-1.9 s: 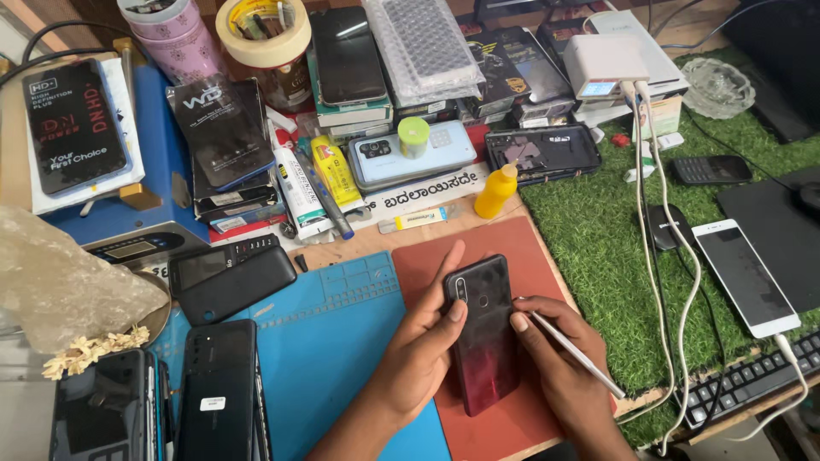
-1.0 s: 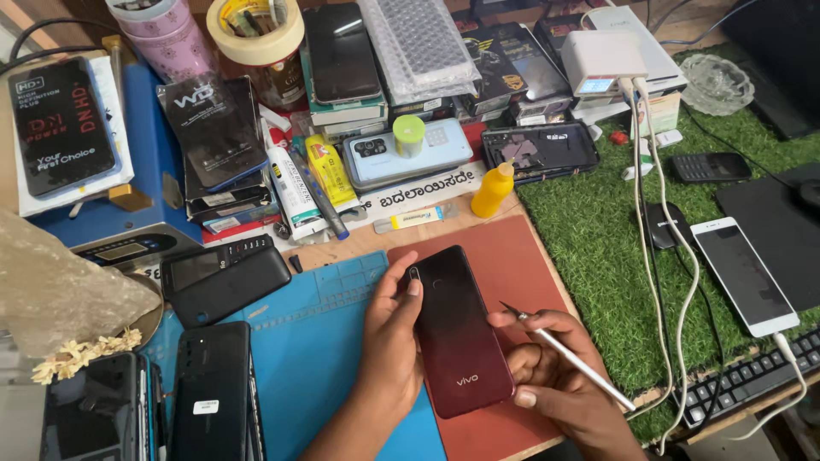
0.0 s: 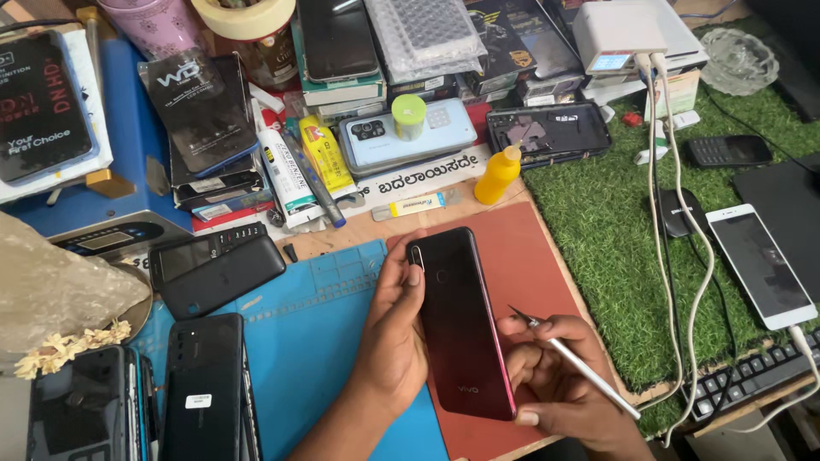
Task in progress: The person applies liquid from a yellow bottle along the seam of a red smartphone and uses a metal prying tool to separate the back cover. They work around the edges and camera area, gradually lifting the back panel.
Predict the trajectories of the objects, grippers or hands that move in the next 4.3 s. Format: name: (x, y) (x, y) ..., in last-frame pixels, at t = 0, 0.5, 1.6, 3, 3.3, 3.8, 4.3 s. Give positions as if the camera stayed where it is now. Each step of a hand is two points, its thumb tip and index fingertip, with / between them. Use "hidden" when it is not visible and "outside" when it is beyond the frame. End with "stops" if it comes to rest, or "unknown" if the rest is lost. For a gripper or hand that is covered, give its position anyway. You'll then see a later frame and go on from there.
red and black Vivo smartphone: (460, 325) (446, 310) (467, 315) (466, 313) (466, 310) (480, 332) (484, 350)
silver metal prying knife: (578, 365) (563, 361) (592, 371) (584, 377) (582, 381) (571, 375) (560, 380)
left hand: (417, 273)/(423, 236) (397, 271)/(395, 234) (416, 266)/(415, 233) (422, 276)/(405, 228) (420, 282)/(413, 236) (442, 302)/(439, 258) (441, 334)/(459, 293)
right hand: (524, 414)/(537, 329) (497, 391)/(515, 315) (544, 407)/(539, 346) (525, 404)/(536, 348) (530, 393)/(533, 344) (523, 384)/(529, 344) (529, 379)/(536, 366)

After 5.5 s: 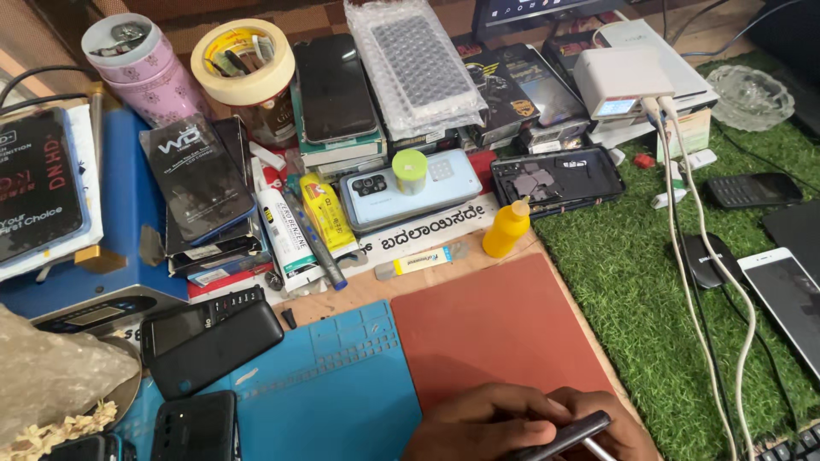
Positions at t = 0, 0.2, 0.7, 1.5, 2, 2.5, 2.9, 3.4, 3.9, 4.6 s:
red and black Vivo smartphone: (556, 443) (559, 442) (572, 445) (505, 414) (491, 402) (496, 407) (516, 431) (513, 436) (499, 428) (497, 432)
silver metal prying knife: (597, 449) (596, 449) (600, 452) (588, 438) (584, 432) (590, 434) (614, 421) (648, 429) (607, 460) (610, 452)
left hand: (531, 433)/(548, 418) (537, 436)/(550, 416) (542, 443)/(552, 421) (463, 400)/(486, 353) (419, 370)/(467, 327) (440, 360)/(477, 334) (475, 383)/(517, 374) (470, 377)/(508, 375) (452, 367)/(490, 375) (454, 359)/(487, 365)
right hand: (577, 441)/(571, 427) (574, 441)/(570, 429) (575, 441)/(570, 430) (542, 443)/(562, 415) (542, 438)/(561, 413) (564, 420)/(565, 400) (541, 414)/(585, 392) (598, 384)/(616, 387) outside/(582, 446) (546, 460)/(584, 434)

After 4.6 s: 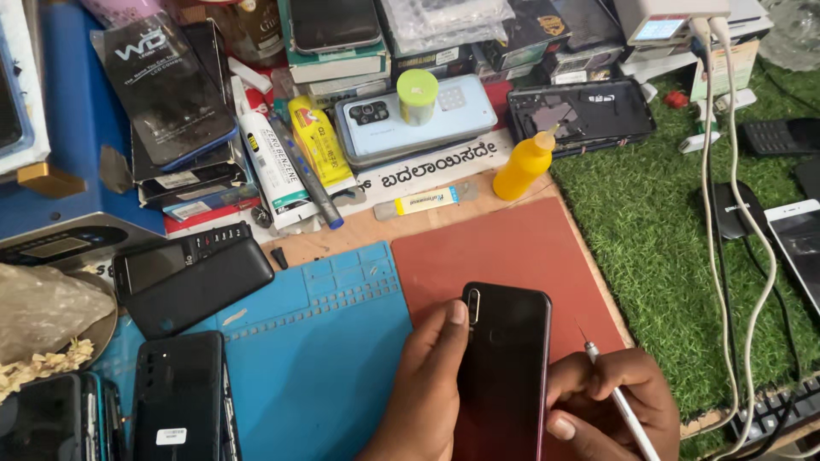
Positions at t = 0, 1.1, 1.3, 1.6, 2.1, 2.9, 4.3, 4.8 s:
red and black Vivo smartphone: (504, 382) (499, 379) (487, 371) (486, 359) (482, 364) (478, 365) (484, 348) (485, 348)
silver metal prying knife: (623, 406) (622, 410) (617, 401) (614, 393) (612, 427) (622, 432) (617, 408) (608, 407)
left hand: (461, 307)/(495, 315) (446, 309)/(481, 319) (432, 306)/(463, 322) (437, 306)/(460, 309) (449, 302)/(458, 300) (448, 300)/(458, 299) (460, 305)/(460, 302) (462, 308)/(461, 310)
right hand: (553, 411)/(596, 387) (547, 441)/(590, 386) (538, 415)/(585, 375) (564, 381)/(578, 354) (585, 418)/(583, 403) (584, 414)/(586, 407) (568, 379)/(580, 374) (569, 389)/(579, 377)

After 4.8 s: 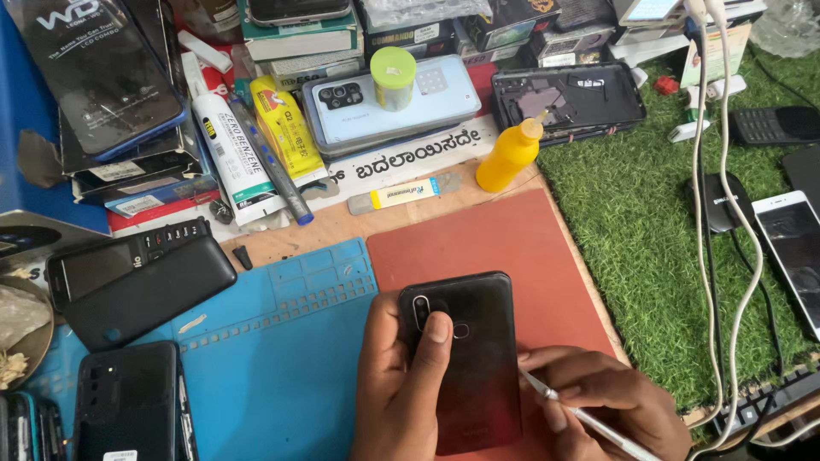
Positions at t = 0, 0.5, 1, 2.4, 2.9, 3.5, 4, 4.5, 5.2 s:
red and black Vivo smartphone: (468, 362) (468, 362) (467, 360) (475, 382) (475, 331) (484, 397) (494, 404) (499, 427) (512, 438)
silver metal prying knife: (598, 426) (599, 427) (602, 419) (657, 428) (658, 419) (737, 334) (692, 435) outside outside
left hand: (442, 319)/(442, 319) (442, 319)/(443, 314) (444, 322)/(444, 312) (444, 312)/(452, 321) (433, 331)/(395, 271) (490, 402)/(486, 312) (499, 431)/(504, 345) (510, 450)/(513, 393) outside/(514, 437)
right hand: (557, 406)/(568, 392) (556, 404)/(568, 393) (557, 406)/(568, 386) (563, 421)/(587, 413) (552, 382)/(599, 368) (665, 241)/(634, 244) (579, 376)/(632, 340) (592, 402)/(663, 383) (620, 449)/(703, 436)

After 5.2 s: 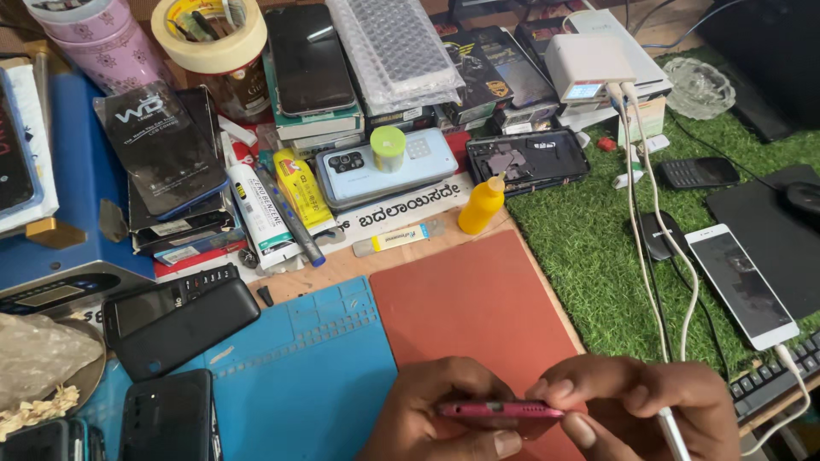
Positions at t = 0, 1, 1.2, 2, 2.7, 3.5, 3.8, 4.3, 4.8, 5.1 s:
red and black Vivo smartphone: (500, 415) (538, 426) (549, 425) (544, 419) (540, 417) (530, 418) (533, 419) (541, 422) (540, 416) (536, 412)
silver metal prying knife: (674, 438) (689, 405) (693, 443) (683, 456) (666, 458) (738, 451) (715, 382) (665, 336) (752, 388) (751, 447)
left hand: (509, 439)/(503, 417) (533, 447)/(512, 416) (536, 447)/(528, 413) (538, 442)/(529, 409) (533, 440)/(532, 405) (534, 445)/(524, 413) (535, 449)/(524, 413) (535, 450)/(526, 413) (537, 447)/(527, 403) (536, 443)/(528, 398)
right hand: (584, 414)/(635, 389) (711, 395)/(671, 396) (674, 406)/(665, 428) (634, 447)/(635, 425) (649, 458)/(643, 434) (601, 448)/(600, 418) (606, 445)/(588, 412) (619, 426)/(590, 401) (631, 436)/(614, 419) (629, 449)/(625, 427)

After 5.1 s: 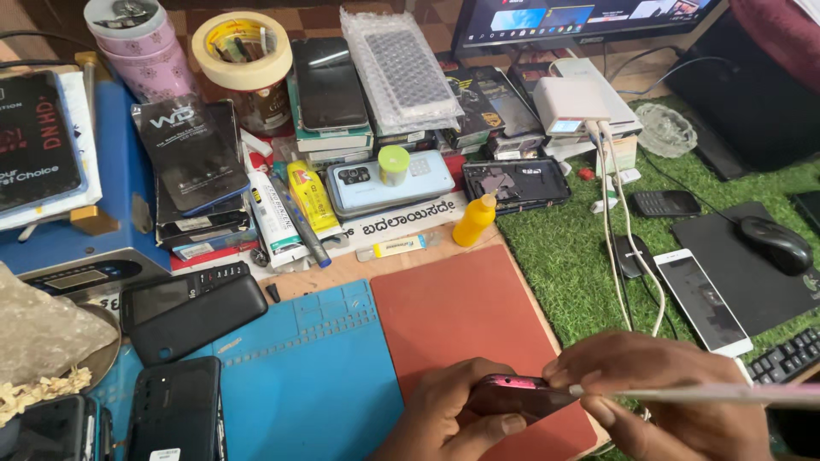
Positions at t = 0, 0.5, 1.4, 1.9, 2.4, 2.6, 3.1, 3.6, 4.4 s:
silver metal prying knife: (692, 394) (684, 427) (635, 448) (657, 394) (605, 328) (606, 320) (706, 419) (701, 428) (609, 325)
right hand: (599, 406)/(596, 385) (575, 395)/(590, 388) (561, 404)/(578, 398) (572, 428)/(548, 389) (569, 405)/(541, 388) (573, 393)/(545, 374) (589, 424)/(589, 410) (571, 429)/(562, 396) (580, 401)/(552, 380)

